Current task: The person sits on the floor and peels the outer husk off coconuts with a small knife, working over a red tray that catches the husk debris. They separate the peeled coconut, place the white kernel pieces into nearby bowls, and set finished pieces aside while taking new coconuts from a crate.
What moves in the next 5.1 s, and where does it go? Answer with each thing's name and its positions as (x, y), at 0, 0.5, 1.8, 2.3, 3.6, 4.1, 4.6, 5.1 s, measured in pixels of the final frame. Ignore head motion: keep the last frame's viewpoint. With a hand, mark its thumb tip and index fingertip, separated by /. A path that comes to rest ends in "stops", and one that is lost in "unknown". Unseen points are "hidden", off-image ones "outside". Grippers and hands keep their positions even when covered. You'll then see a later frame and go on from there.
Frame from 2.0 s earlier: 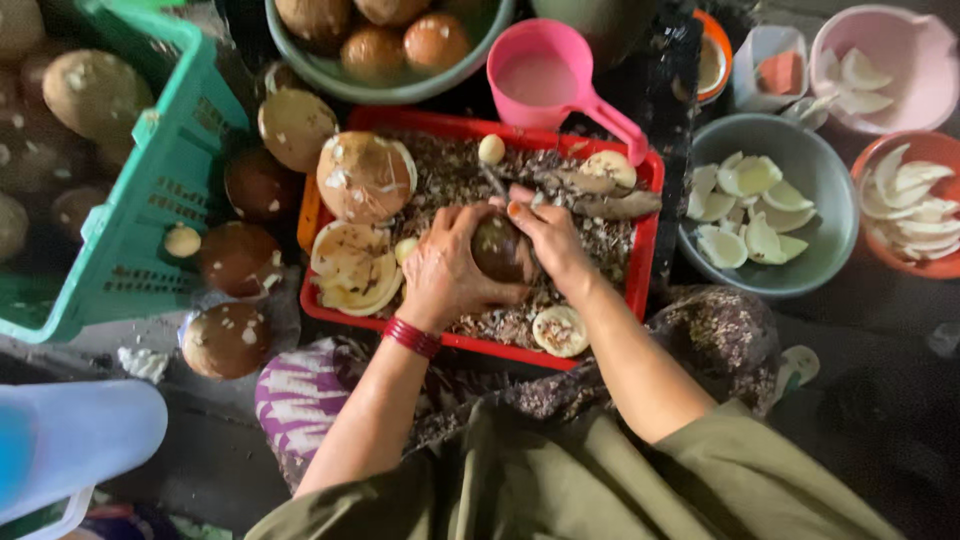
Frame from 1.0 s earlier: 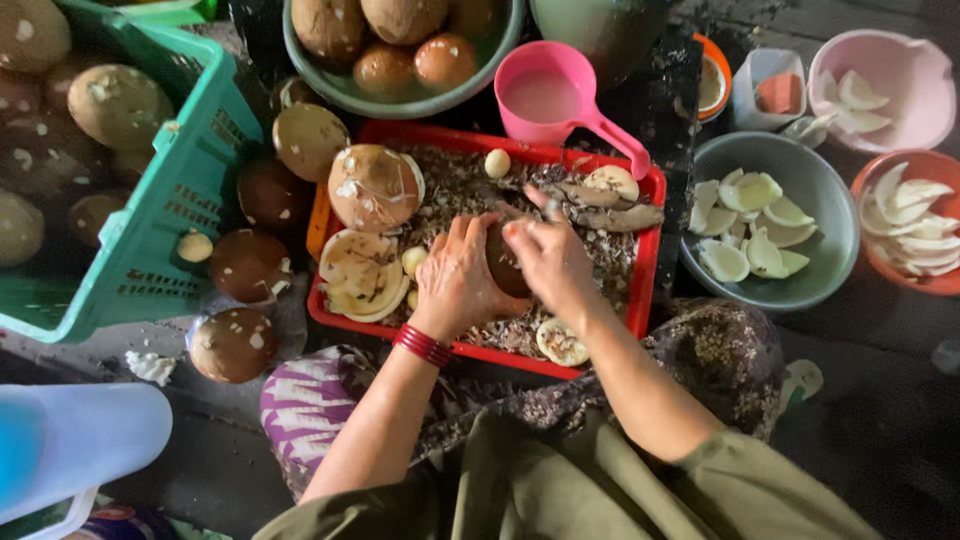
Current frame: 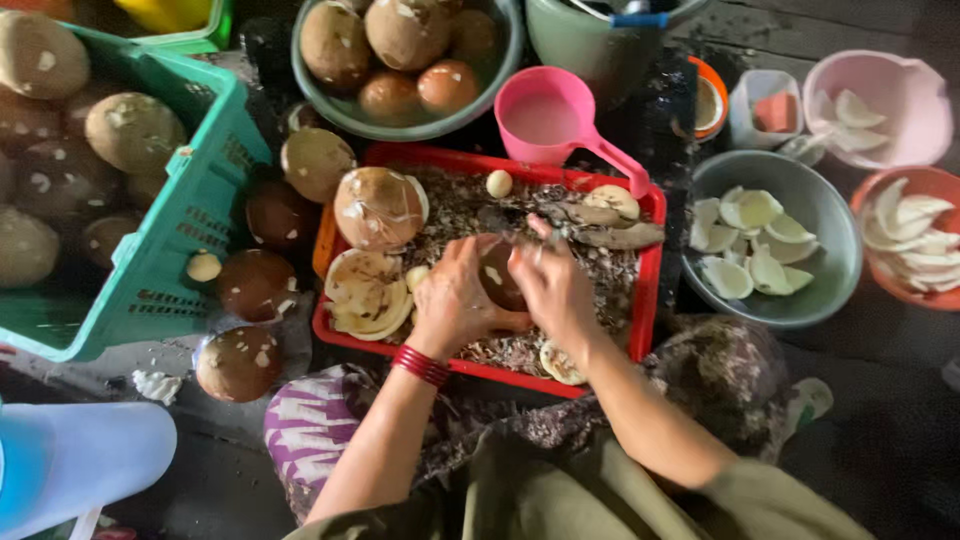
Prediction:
small black-handled peeling knife: (502, 228) (538, 220) hidden hidden (477, 246) (512, 215) (522, 224) (516, 236)
left hand: (520, 307)/(494, 231) (530, 331)/(507, 236) (522, 316)/(503, 244) (525, 319)/(507, 234) (532, 304)/(505, 238) (516, 318)/(500, 239) (514, 338)/(469, 248) (514, 318)/(503, 239)
right hand: (511, 252)/(504, 238) (544, 252)/(531, 250) (510, 258)/(509, 246) (521, 258)/(518, 247) (512, 276)/(509, 255) (530, 246)/(520, 243) (536, 241)/(517, 242) (520, 250)/(521, 227)

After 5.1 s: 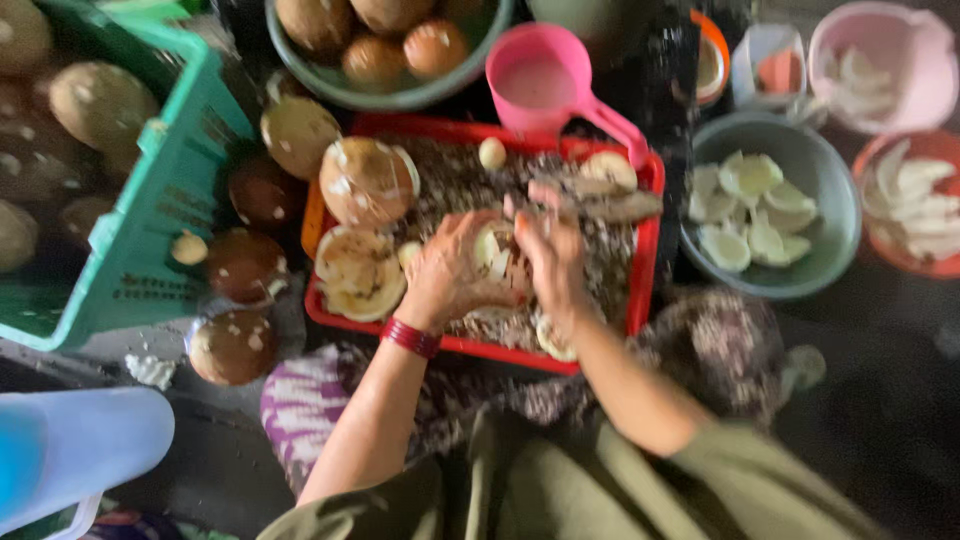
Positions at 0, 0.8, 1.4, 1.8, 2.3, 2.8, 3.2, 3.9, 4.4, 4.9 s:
small black-handled peeling knife: (510, 210) (539, 190) (526, 190) (517, 190) (554, 174) (516, 197) (491, 213) (514, 198) (514, 205) (538, 213)
left hand: (510, 294)/(497, 213) (528, 299)/(499, 209) (516, 286)/(486, 210) (521, 286)/(473, 209) (513, 303)/(481, 217) (515, 305)/(479, 217) (524, 285)/(480, 211) (509, 294)/(422, 249) (507, 302)/(448, 223) (512, 319)/(463, 225)
right hand: (515, 224)/(515, 201) (551, 213)/(528, 213) (509, 239)/(511, 232) (525, 225)/(519, 214) (562, 203)/(548, 199) (537, 223)/(521, 222) (514, 235)/(510, 227) (534, 217)/(514, 217) (535, 227)/(525, 236) (548, 227)/(548, 224)

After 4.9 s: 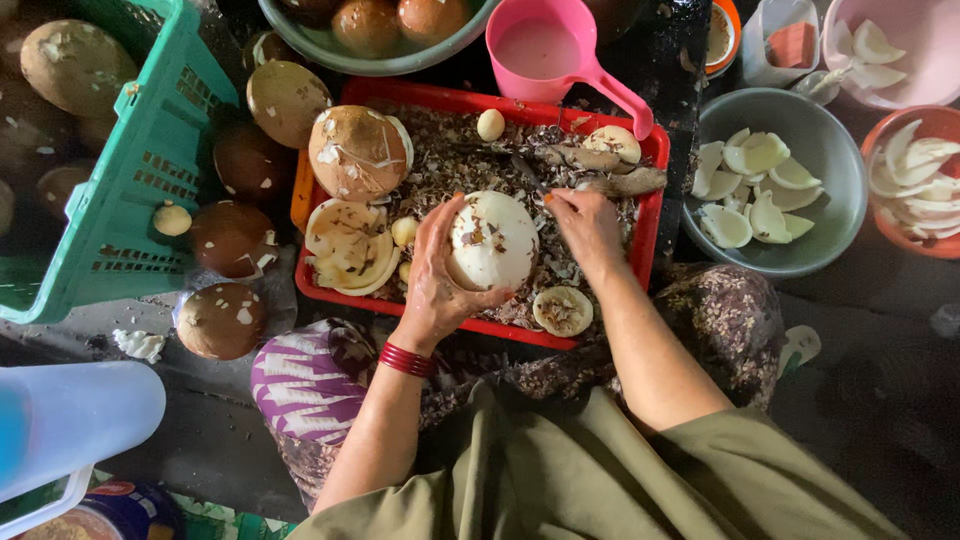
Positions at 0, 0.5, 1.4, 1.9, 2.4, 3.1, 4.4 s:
coconut with partly peeled brown skin: (490, 241) (485, 239) (475, 211) (449, 207) (444, 192) (449, 193) outside
small black-handled peeling knife: (537, 186) (568, 204) (641, 247) (641, 247) (641, 247) (641, 247) hidden
large wooden-handled knife: (561, 154) (562, 154) (529, 167) (581, 164) (547, 243) (473, 198) (478, 141)
left hand: (509, 296)/(459, 198) (499, 301)/(460, 198) (489, 265)/(422, 171) (380, 210)/(441, 180) (377, 184)/(427, 161) (401, 191)/(435, 173) outside
right hand: (547, 201)/(547, 198) (591, 183)/(585, 173) (548, 212)/(526, 190) (576, 207)/(573, 180) (541, 252)/(532, 251) (516, 234)/(532, 237) (531, 174)/(544, 181)

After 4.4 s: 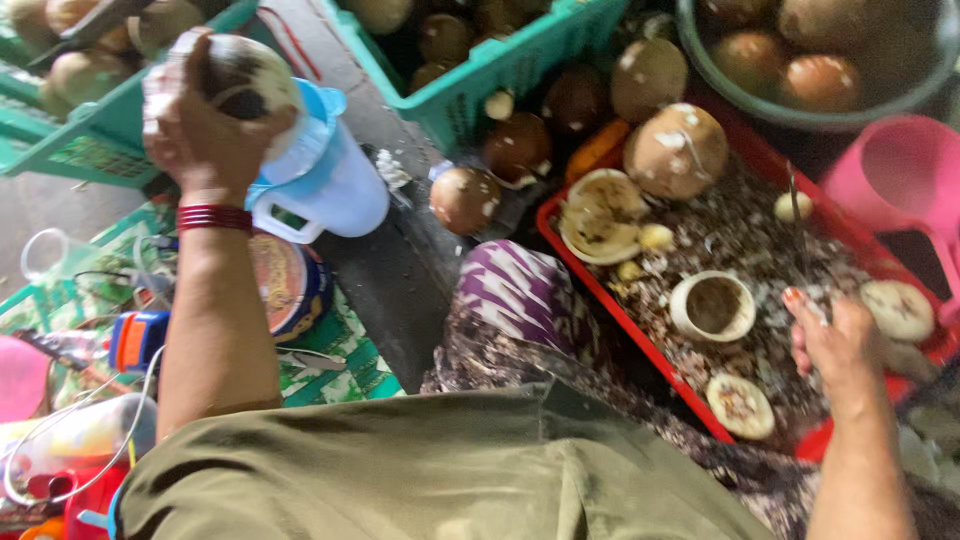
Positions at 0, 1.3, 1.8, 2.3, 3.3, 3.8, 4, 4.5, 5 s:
coconut with partly peeled brown skin: (240, 90) hidden hidden (209, 14) (686, 239) (737, 319) (745, 328) (752, 302) (754, 330)
large wooden-handled knife: (798, 247) (810, 301) (810, 303) (805, 302) (814, 314) (804, 331) (787, 307) (853, 298) (855, 304)
right hand: (789, 300)/(791, 314) (787, 299)/(807, 305) (782, 305)/(800, 305) (777, 303)/(795, 302) (792, 330)/(803, 339) (796, 369)/(797, 357) (800, 363)/(818, 345) (840, 325)/(863, 308) (826, 350)/(836, 355)

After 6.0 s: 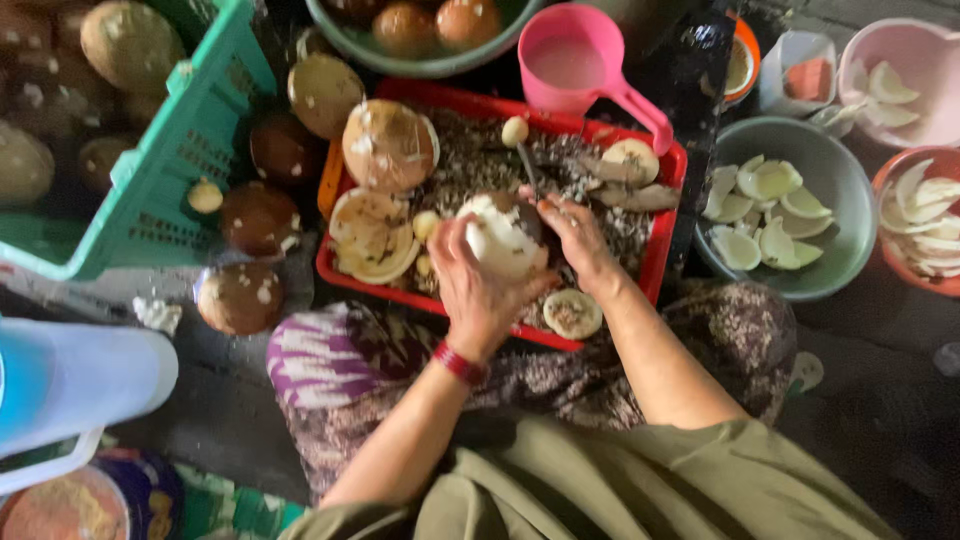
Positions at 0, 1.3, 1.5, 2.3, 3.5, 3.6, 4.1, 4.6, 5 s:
small black-handled peeling knife: (528, 168) (540, 187) hidden hidden (530, 164) (529, 167) (523, 179) (518, 189) (484, 237)
left hand: (545, 270)/(459, 206) (531, 288)/(502, 192) (531, 285)/(502, 194) (523, 295)/(509, 195) (522, 280)/(489, 188) (528, 278)/(490, 184) (528, 262)/(496, 185) (516, 299)/(509, 202) (523, 257)/(505, 182)
right hand: (547, 205)/(524, 193) (543, 215)/(533, 207) (526, 227)/(521, 212) (526, 220)/(525, 212) (527, 208)/(519, 199) (527, 213)/(529, 197) (520, 227)/(516, 218) (525, 209)/(514, 214) (516, 244)/(514, 221)

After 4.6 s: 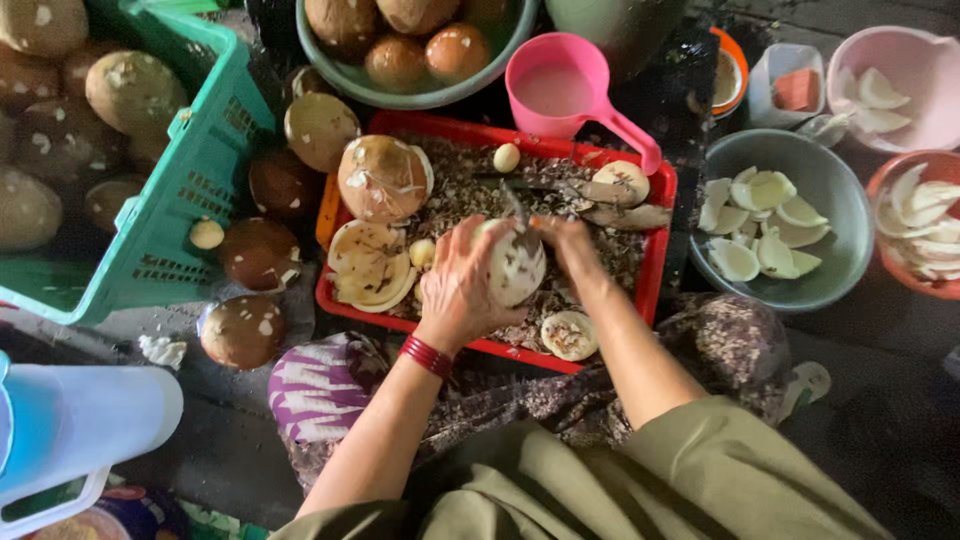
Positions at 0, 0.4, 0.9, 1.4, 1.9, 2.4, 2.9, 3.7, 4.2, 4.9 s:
small black-handled peeling knife: (514, 210) (481, 260) (521, 196) (479, 239) (540, 192) (515, 227) (529, 199) (512, 208) (534, 190) hidden
left hand: (516, 319)/(505, 225) (521, 278)/(500, 205) (523, 309)/(501, 223) (535, 277)/(509, 205) (522, 300)/(473, 209) (520, 303)/(490, 221) (518, 305)/(484, 214) (513, 309)/(508, 224) (519, 312)/(496, 216) (522, 320)/(506, 231)
right hand: (521, 229)/(512, 234) (513, 266)/(510, 243) (526, 237)/(512, 241) (519, 244)/(529, 244) (544, 217)/(533, 215) (525, 244)/(521, 241) (533, 238)/(519, 241) (529, 236)/(523, 226) (536, 227)/(524, 227) (528, 249)/(529, 254)

